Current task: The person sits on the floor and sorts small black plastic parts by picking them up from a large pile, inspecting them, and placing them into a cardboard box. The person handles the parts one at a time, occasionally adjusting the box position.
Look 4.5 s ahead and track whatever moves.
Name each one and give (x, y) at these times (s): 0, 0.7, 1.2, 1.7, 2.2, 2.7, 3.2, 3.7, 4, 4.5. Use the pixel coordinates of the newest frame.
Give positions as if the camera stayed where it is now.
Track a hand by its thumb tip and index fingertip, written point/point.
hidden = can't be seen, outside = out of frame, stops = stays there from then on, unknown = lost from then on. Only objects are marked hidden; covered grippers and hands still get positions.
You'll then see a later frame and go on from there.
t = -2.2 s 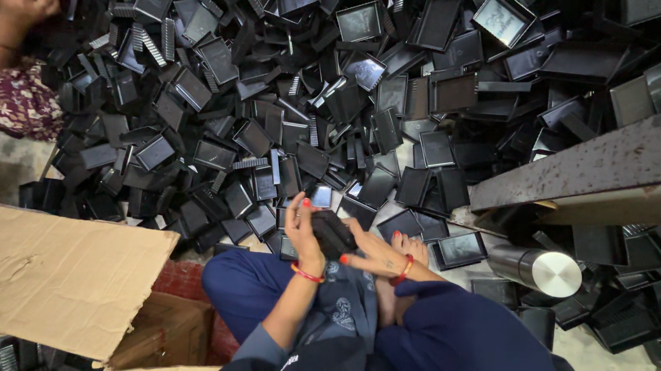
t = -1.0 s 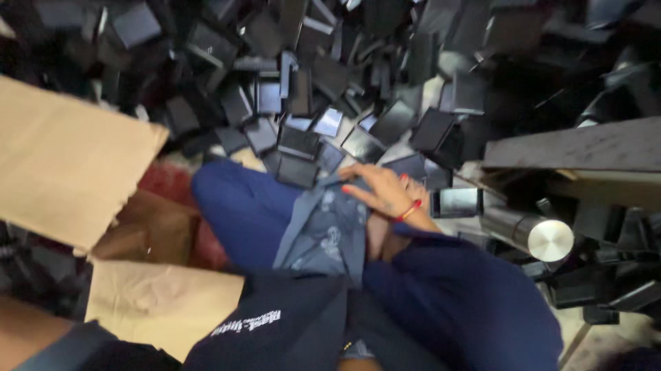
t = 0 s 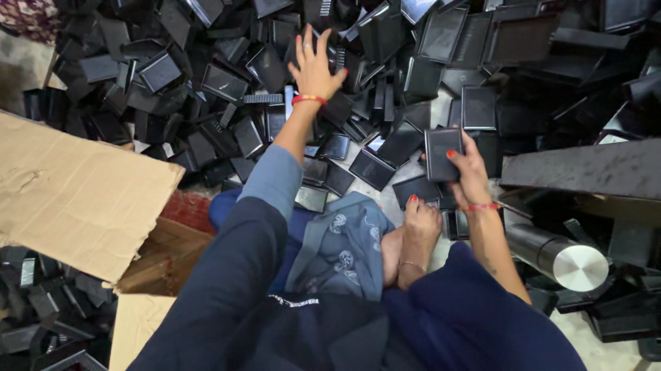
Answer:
black plastic case half: (443, 155) (406, 136) (406, 168) (401, 176) (388, 190) (289, 148) (317, 92) (340, 209) (336, 224) (354, 233)
ribbed black plastic case half: hidden (374, 134) (372, 163) (392, 177) (385, 191) (291, 148) (315, 92) (340, 209) (335, 224) (353, 234)
black plastic case half with logo: hidden (375, 100) (375, 100) (375, 100) (375, 100) (379, 110) (412, 140) (363, 164) (378, 171) (378, 177)
ribbed black plastic case half: hidden hidden hidden hidden hidden hidden (305, 43) (344, 174) (357, 177) (369, 179)
left hand: (345, 64)/(325, 21) (375, 140)/(365, 126) (361, 161)/(363, 144) (401, 200)/(386, 162) (378, 207)/(376, 187) (266, 111)/(277, 113) (317, 48)/(307, 37) (345, 158)/(356, 153) (350, 172)/(362, 177) (369, 187)/(369, 170)
right hand: (451, 157)/(453, 137) (413, 152)/(421, 123) (417, 159)/(406, 134) (400, 169)/(397, 149) (396, 157)/(407, 167) (381, 130)/(388, 107) (413, 157)/(428, 117) (358, 186)/(361, 147) (375, 168)/(375, 143) (377, 175)/(381, 153)

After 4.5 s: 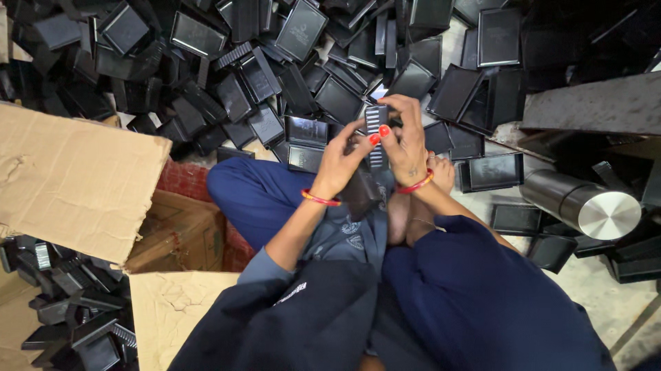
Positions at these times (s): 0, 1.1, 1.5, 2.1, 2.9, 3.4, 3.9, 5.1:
black plastic case half: (359, 194) (351, 168) (348, 164) hidden hidden hidden hidden hidden
ribbed black plastic case half: (359, 194) (351, 168) (348, 164) hidden hidden hidden hidden hidden
black plastic case half with logo: (382, 132) (334, 144) (336, 139) hidden hidden hidden hidden hidden
ribbed black plastic case half: (373, 134) (335, 140) (341, 136) hidden hidden hidden hidden hidden
black plastic case half: hidden (375, 122) (375, 122) (372, 123) (382, 137) (385, 133) (382, 130) (331, 166)
ribbed black plastic case half: hidden hidden hidden hidden (334, 120) (359, 136) (377, 133) (333, 165)
left hand: (373, 142)/(372, 123) (316, 127)/(330, 118) (326, 128)/(327, 126) (256, 156)/(215, 123) (332, 132)/(321, 119) (347, 140)/(350, 114) (380, 143)/(371, 109) (318, 136)/(316, 126)
right hand: (381, 129)/(384, 103) (352, 189)/(357, 134) (347, 179)/(357, 133) (376, 142)/(373, 98) (398, 132)/(392, 107) (388, 133)/(388, 103) (386, 134)/(389, 108) (366, 131)/(368, 119)

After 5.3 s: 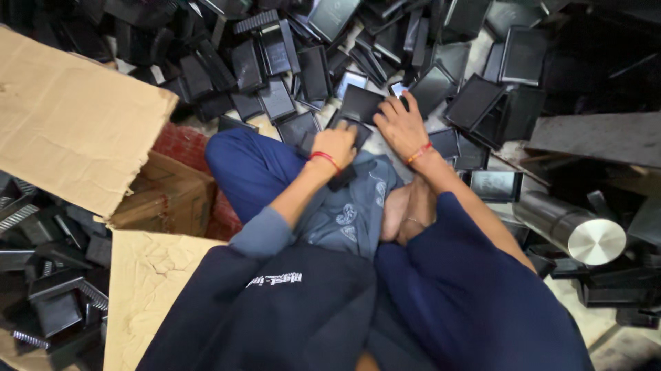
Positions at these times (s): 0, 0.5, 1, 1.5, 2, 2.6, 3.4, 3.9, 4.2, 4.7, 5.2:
black plastic case half: (342, 177) (339, 168) (346, 145) (383, 132) (376, 160) (377, 198) (366, 187) (355, 198) (358, 197) (376, 201) (363, 197)
ribbed black plastic case half: (342, 177) (342, 165) (352, 141) (390, 127) (383, 154) (382, 188) (372, 181) (362, 191) (366, 191) (384, 196) (372, 196)
black plastic case half: (362, 104) (457, 114) (455, 135) (441, 97) (391, 111) (390, 135) (389, 136) (388, 151) (402, 139) (400, 132) (382, 118)
ribbed black plastic case half: (355, 133) (361, 131) (361, 115) (385, 116) (366, 109) (376, 143) (379, 122) (372, 138) (370, 132) (385, 130) (367, 121)
left hand: (356, 149)/(351, 134) (352, 148)/(357, 133) (362, 120)/(360, 117) (382, 93)/(394, 88) (382, 113)/(396, 115) (396, 142)/(405, 148) (381, 126)/(389, 104) (374, 133)/(389, 118) (373, 131)/(388, 117) (386, 132)/(399, 116) (373, 134)/(374, 114)
right hand: (377, 125)/(377, 117) (446, 100)/(437, 103) (481, 105)/(442, 102) (440, 59)/(421, 67) (383, 95)/(375, 67) (375, 110)/(384, 99) (372, 130)/(374, 81) (380, 143)/(373, 103) (399, 133)/(398, 94) (404, 122)/(405, 90) (391, 116)/(395, 91)

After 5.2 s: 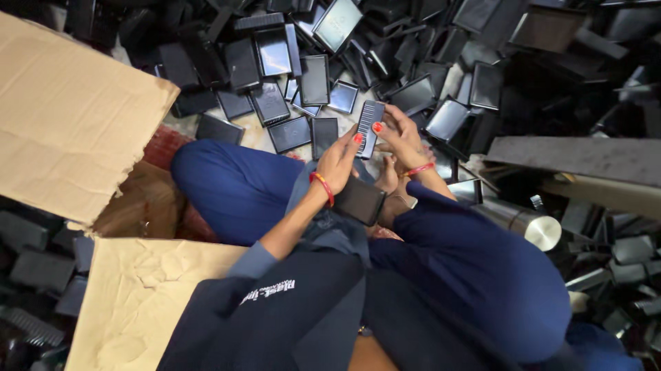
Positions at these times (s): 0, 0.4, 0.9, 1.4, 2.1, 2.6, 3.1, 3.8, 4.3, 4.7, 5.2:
black plastic case half: (358, 200) (360, 207) (364, 177) hidden hidden hidden hidden hidden hidden hidden hidden
ribbed black plastic case half: (358, 200) (360, 207) (364, 177) hidden hidden hidden hidden hidden hidden hidden hidden
black plastic case half: (373, 128) (377, 127) (386, 86) hidden hidden hidden hidden hidden hidden hidden hidden
ribbed black plastic case half: (366, 129) (374, 127) (386, 86) hidden hidden hidden hidden hidden hidden hidden hidden
black plastic case half: hidden hidden hidden hidden hidden (357, 110) (370, 122) (354, 127) (357, 118) (365, 117) (372, 126)
ribbed black plastic case half: hidden hidden hidden hidden hidden hidden (325, 67) (327, 131) (350, 120) (359, 120) (370, 127)
left hand: (363, 142)/(359, 124) (379, 156)/(364, 120) (365, 110)/(352, 93) unknown
right hand: (377, 126)/(378, 104) (383, 127)/(387, 103) (405, 72)/(399, 48) (355, 153)/(318, 126) (352, 172)/(332, 147) (368, 106)/(357, 89) (393, 102)/(362, 92) (364, 108)/(351, 98) (359, 106)/(349, 96) (375, 98)/(360, 92) (374, 101)/(367, 105)

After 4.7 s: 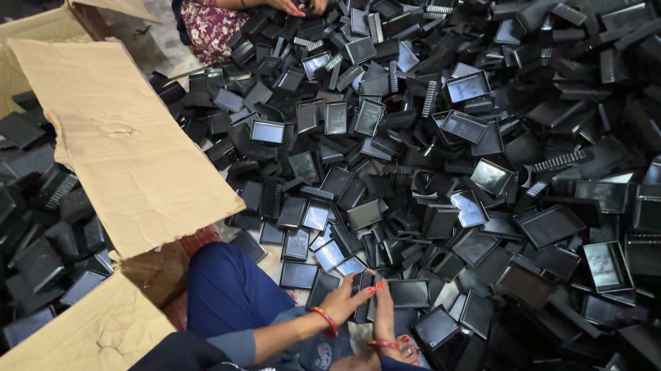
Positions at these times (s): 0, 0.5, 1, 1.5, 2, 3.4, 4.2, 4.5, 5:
large open cardboard box: (67, 211) (67, 211) (67, 211) (67, 211) outside outside (6, 308) outside (7, 270)
black plastic case half: (367, 295) (370, 305) (366, 284) (314, 269) hidden hidden hidden hidden hidden
ribbed black plastic case half: (362, 295) (368, 305) (366, 284) (314, 269) hidden hidden hidden hidden hidden
left hand: (367, 289)/(357, 275) (384, 316)/(378, 287) (374, 299)/(366, 284) (305, 280)/(309, 247) (141, 290)/(65, 245) (156, 292)/(114, 262) (235, 229)/(227, 214) (231, 234)/(224, 222) (214, 226)/(209, 216)
right hand: (381, 283)/(371, 272) (379, 284)/(373, 285) (371, 268)/(385, 271) (345, 275)/(350, 260) (352, 282)/(342, 260) (370, 284)/(360, 258) (387, 304)/(371, 272) (395, 314)/(377, 284) (368, 317)/(351, 288)

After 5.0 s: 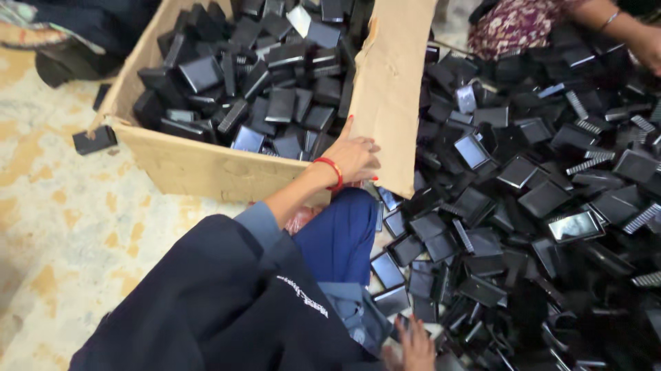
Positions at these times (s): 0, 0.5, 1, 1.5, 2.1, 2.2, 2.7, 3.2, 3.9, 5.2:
large open cardboard box: (263, 93) (260, 93) (281, 153) (268, 130) (289, 115) stops
ribbed black plastic case half: hidden hidden (398, 300) (398, 298) (487, 262) (516, 237) (454, 157) (481, 181) (482, 196) (479, 209)
black plastic case half: hidden hidden hidden hidden hidden hidden (479, 278) (514, 240) (493, 226) (491, 227)
left hand: (372, 179)/(374, 169) (366, 174)/(369, 155) (340, 166)/(349, 149) (341, 163)/(351, 149) (477, 316)/(486, 276) (498, 270)/(510, 248) (451, 136)/(459, 160) (500, 185)/(487, 212) (501, 196)/(499, 209) (487, 235)/(492, 213)
right hand: (387, 345)/(398, 313) (399, 341)/(401, 328) outside (382, 317)/(379, 291) (445, 304)/(482, 283) (467, 293)/(503, 269) (482, 258)/(505, 271) (514, 235)/(524, 246) (475, 227)/(520, 216) (496, 219)/(497, 217)

